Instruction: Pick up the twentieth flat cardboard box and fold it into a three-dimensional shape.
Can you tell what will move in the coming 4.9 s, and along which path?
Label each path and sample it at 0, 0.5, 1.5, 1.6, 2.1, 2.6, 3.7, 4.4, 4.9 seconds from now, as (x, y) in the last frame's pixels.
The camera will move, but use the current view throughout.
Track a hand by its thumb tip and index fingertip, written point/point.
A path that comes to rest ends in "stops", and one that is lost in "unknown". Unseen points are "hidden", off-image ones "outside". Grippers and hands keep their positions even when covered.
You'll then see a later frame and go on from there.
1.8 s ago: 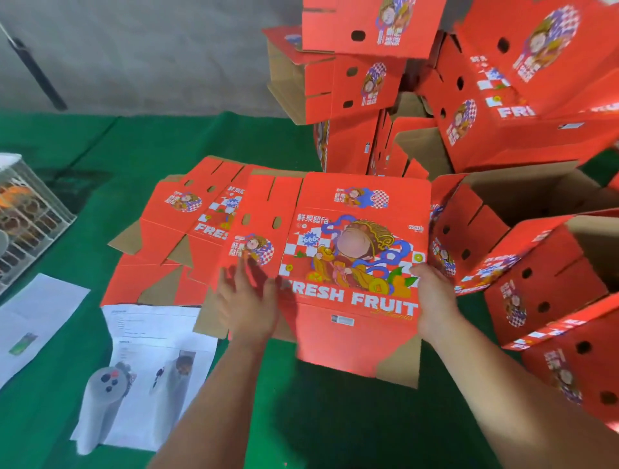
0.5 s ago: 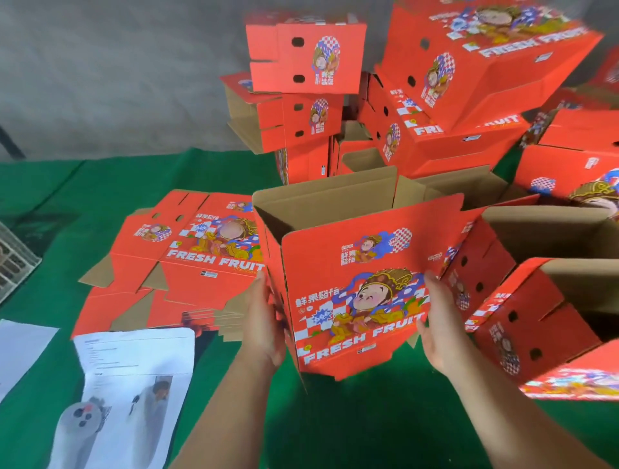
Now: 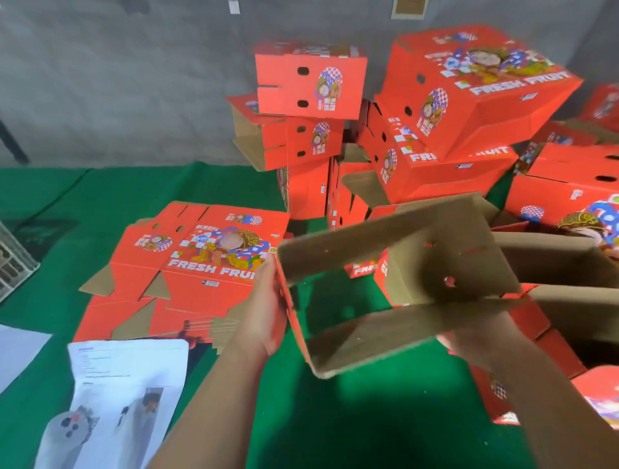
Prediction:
red fruit cardboard box: (354, 302) (361, 311) (344, 298) (345, 299) (368, 299) (365, 303) (360, 316) (364, 329) (368, 336)

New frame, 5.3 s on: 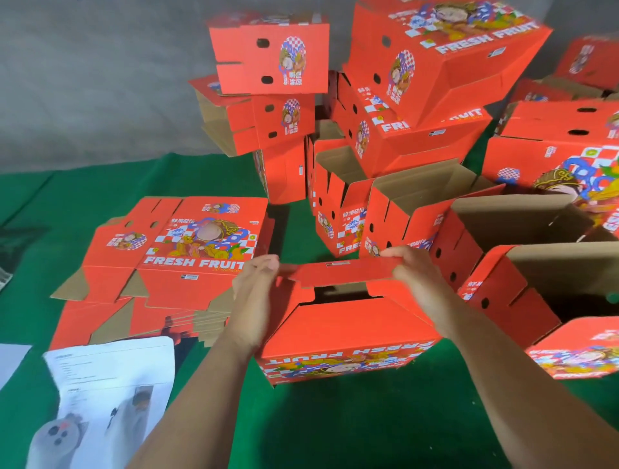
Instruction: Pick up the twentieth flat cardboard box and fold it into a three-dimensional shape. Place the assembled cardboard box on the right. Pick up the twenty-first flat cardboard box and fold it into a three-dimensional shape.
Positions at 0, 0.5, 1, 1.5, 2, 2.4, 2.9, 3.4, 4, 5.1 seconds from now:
red fruit cardboard box: (346, 319) (342, 319) (366, 332) (430, 236) outside (611, 108) (483, 151) stops
red fruit cardboard box: (179, 247) (179, 247) (179, 247) (179, 247) (179, 247) (179, 247) (179, 247) (179, 247) (192, 255) (302, 246)
left hand: (281, 262)/(291, 264) (310, 279)/(278, 258) (270, 281)/(297, 285) (336, 252)/(310, 204) (448, 203)/(452, 153) (478, 231)/(517, 186) (489, 219)/(503, 204) (361, 211)/(370, 201) (259, 300)/(255, 293) (212, 287)/(205, 301)
right hand: (382, 273)/(375, 258) (359, 296)/(384, 253) (416, 251)/(427, 253) (488, 243)/(500, 221) outside (578, 221)/(616, 192) (517, 215)/(559, 180) (386, 228)/(385, 194) (299, 275)/(299, 262) (378, 244)/(365, 233)

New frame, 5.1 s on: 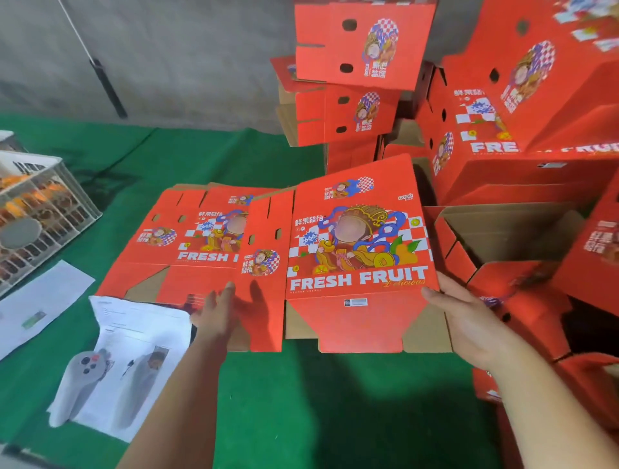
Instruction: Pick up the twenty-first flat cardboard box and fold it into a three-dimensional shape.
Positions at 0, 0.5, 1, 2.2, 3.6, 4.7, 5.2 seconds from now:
red fruit cardboard box: (339, 261) (334, 253) (343, 274) (412, 286) (381, 323) (380, 319) (376, 331)
left hand: (231, 282)/(226, 291) (258, 270)/(293, 288) (258, 280)/(285, 284) (252, 246)/(284, 227) (300, 300)/(309, 294) (368, 227)/(345, 254) (370, 300)/(348, 239)
right hand: (420, 292)/(409, 274) (394, 290)/(398, 270) (440, 269)/(424, 253) (585, 243)/(510, 280) (472, 315)/(469, 273) (452, 343)/(440, 306) (400, 321)/(427, 262)

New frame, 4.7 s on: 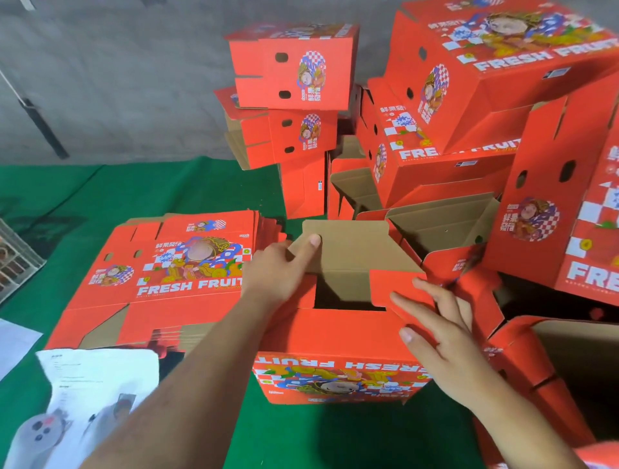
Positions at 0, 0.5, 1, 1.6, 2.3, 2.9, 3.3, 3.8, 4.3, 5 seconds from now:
red fruit cardboard box: (343, 319) (342, 332) (347, 338) (333, 299) (352, 337) (476, 377) (464, 372) (448, 357) (454, 350) (450, 349)
open red fruit cardboard box: (561, 392) (561, 392) (561, 392) (561, 392) (561, 392) (561, 392) (561, 392) (561, 392) (561, 392) outside
left hand: (318, 235)/(303, 263) (331, 303)/(305, 249) (271, 259)/(282, 280) (233, 292)/(222, 259) (277, 353)/(286, 337) (379, 350)/(397, 368) (357, 361)/(361, 353) (360, 347)/(365, 349) (376, 325)/(392, 342) (379, 341)/(393, 321)
right hand: (406, 328)/(391, 296) (360, 317)/(377, 259) (395, 272)/(403, 266) (385, 343)/(396, 299) (406, 377)/(414, 347) (485, 435)/(570, 443) (416, 425)/(437, 425) (488, 421)/(509, 411) (505, 424)/(495, 413) (517, 445)/(514, 424)

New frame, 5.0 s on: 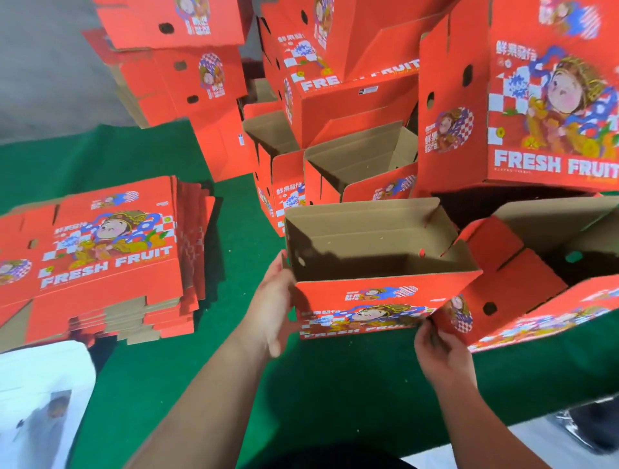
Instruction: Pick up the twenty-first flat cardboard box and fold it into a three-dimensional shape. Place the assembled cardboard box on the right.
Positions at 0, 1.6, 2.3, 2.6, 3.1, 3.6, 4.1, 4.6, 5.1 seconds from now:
red fruit cardboard box: (372, 271) (377, 280) (382, 269) (385, 260) (358, 247) (288, 194) (361, 68) (389, 84) (389, 84)
open red fruit cardboard box: (542, 276) (528, 274) (509, 254) stops
left hand: (302, 274)/(313, 254) (310, 291)/(310, 299) (312, 287)/(321, 288) (319, 260)/(322, 266) (267, 263)/(277, 262) (155, 182)/(192, 200) (260, 122)/(244, 92) (331, 158)/(319, 105) (256, 172)/(265, 167)
right hand: (433, 336)/(433, 322) (475, 350)/(484, 339) (426, 297)/(420, 293) (430, 275)/(425, 280) (407, 276)/(397, 275) (340, 209)/(342, 211) (405, 72)/(424, 78) (360, 149)/(401, 104) (287, 184)/(277, 171)

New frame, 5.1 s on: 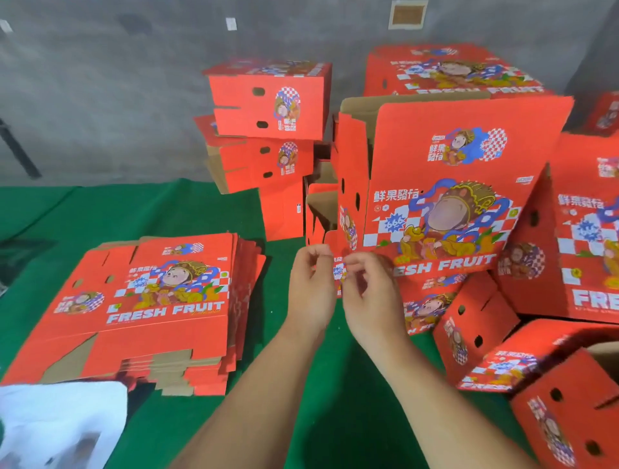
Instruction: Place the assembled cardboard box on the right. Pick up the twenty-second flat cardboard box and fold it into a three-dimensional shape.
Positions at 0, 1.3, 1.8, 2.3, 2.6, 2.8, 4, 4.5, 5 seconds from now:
red fruit cardboard box: (140, 298) (178, 321) (226, 328) (270, 311) (273, 345) (270, 340) (274, 369) (289, 371) (314, 364)
left hand: (324, 258)/(333, 254) (76, 363)/(59, 355) (87, 348)/(106, 362) (118, 326)/(166, 338) (146, 355)/(188, 373) (154, 358)/(191, 361) (136, 420)/(146, 464) (142, 401)/(160, 425) (156, 401)/(176, 398)
right hand: (351, 274)/(344, 261) (247, 359)/(250, 345) (280, 396)/(273, 378) (306, 395)/(292, 377) (324, 404)/(318, 385) (336, 383)/(329, 388) (340, 371)/(328, 366) (393, 394)/(358, 360) (364, 391)/(362, 374)

